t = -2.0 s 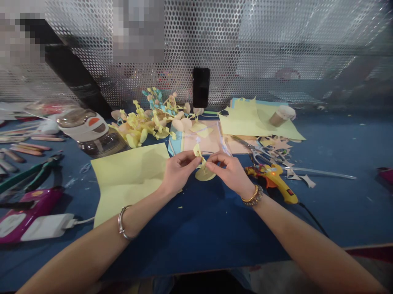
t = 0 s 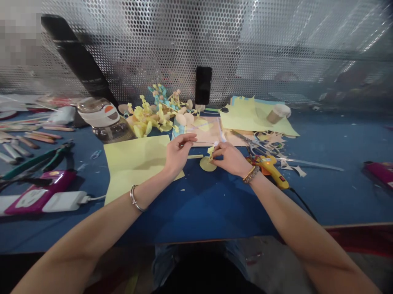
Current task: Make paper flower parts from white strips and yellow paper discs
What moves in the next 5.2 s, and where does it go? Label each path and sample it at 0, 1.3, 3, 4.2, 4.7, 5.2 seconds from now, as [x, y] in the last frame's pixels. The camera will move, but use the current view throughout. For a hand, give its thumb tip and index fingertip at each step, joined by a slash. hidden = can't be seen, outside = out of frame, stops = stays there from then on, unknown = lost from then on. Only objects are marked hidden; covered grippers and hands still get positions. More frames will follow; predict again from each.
white paper strip: [200, 127] [200, 127] [200, 127] hidden [193, 113] [199, 150]
left hand: [192, 143]/[196, 136] [205, 156]/[212, 145] [170, 113]/[170, 96] unknown
right hand: [211, 160]/[210, 162] [211, 149]/[211, 150] [259, 121]/[258, 113] [251, 124]/[247, 121] [223, 141]/[219, 136] [208, 162]/[200, 158]

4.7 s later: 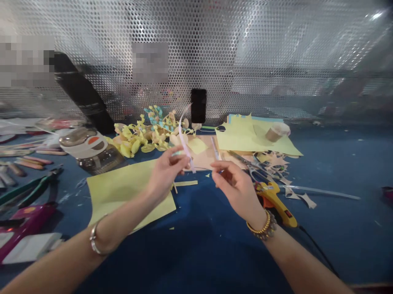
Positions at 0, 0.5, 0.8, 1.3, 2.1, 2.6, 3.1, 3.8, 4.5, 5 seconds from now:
white paper strip: [184, 142] [191, 182] [191, 181] [193, 185] [199, 190] [198, 193] [200, 193] [197, 189] stops
left hand: [191, 156]/[186, 146] [191, 184]/[188, 175] [192, 187]/[188, 176] [193, 194]/[198, 187] [194, 194]/[195, 195] [193, 193]/[195, 193] [194, 199]/[200, 192] [194, 193]/[194, 192] [193, 191]/[192, 195] [194, 191]/[194, 188]
right hand: [216, 174]/[212, 168] [201, 196]/[191, 192] [197, 196]/[194, 198] [202, 187]/[203, 190] [208, 186]/[201, 185] [196, 200]/[198, 208] [202, 192]/[204, 206] [198, 191]/[199, 194] [198, 193]/[197, 193] [197, 190]/[197, 192]

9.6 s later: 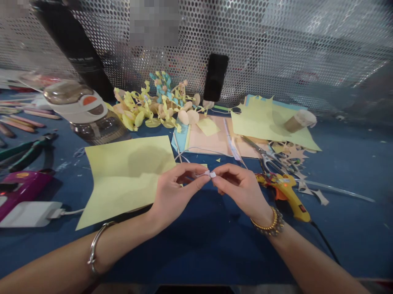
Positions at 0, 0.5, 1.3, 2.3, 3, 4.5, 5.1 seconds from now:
left hand: [206, 177]/[206, 170] [205, 174]/[204, 175] [206, 178]/[207, 176] [205, 171]/[205, 173] [210, 177]/[206, 172] [206, 178]/[208, 179] [208, 180]/[212, 177]
right hand: [212, 179]/[212, 179] [210, 177]/[209, 176] [210, 178]/[206, 177] [213, 177]/[210, 176] [218, 173]/[212, 168] [212, 180]/[212, 182] [215, 176]/[214, 180]

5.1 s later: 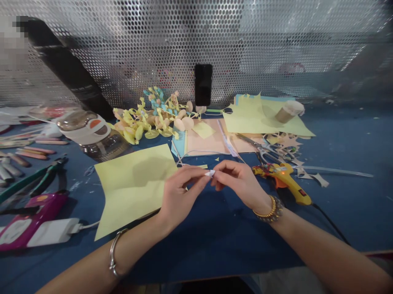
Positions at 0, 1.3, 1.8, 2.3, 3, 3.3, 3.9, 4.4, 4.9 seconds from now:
left hand: [208, 178]/[211, 175] [205, 176]/[202, 173] [205, 174]/[206, 173] [207, 174]/[206, 166] [210, 176]/[212, 174] [211, 176]/[211, 173] [209, 173]/[211, 173] [209, 174]/[208, 177] [209, 173]/[208, 179]

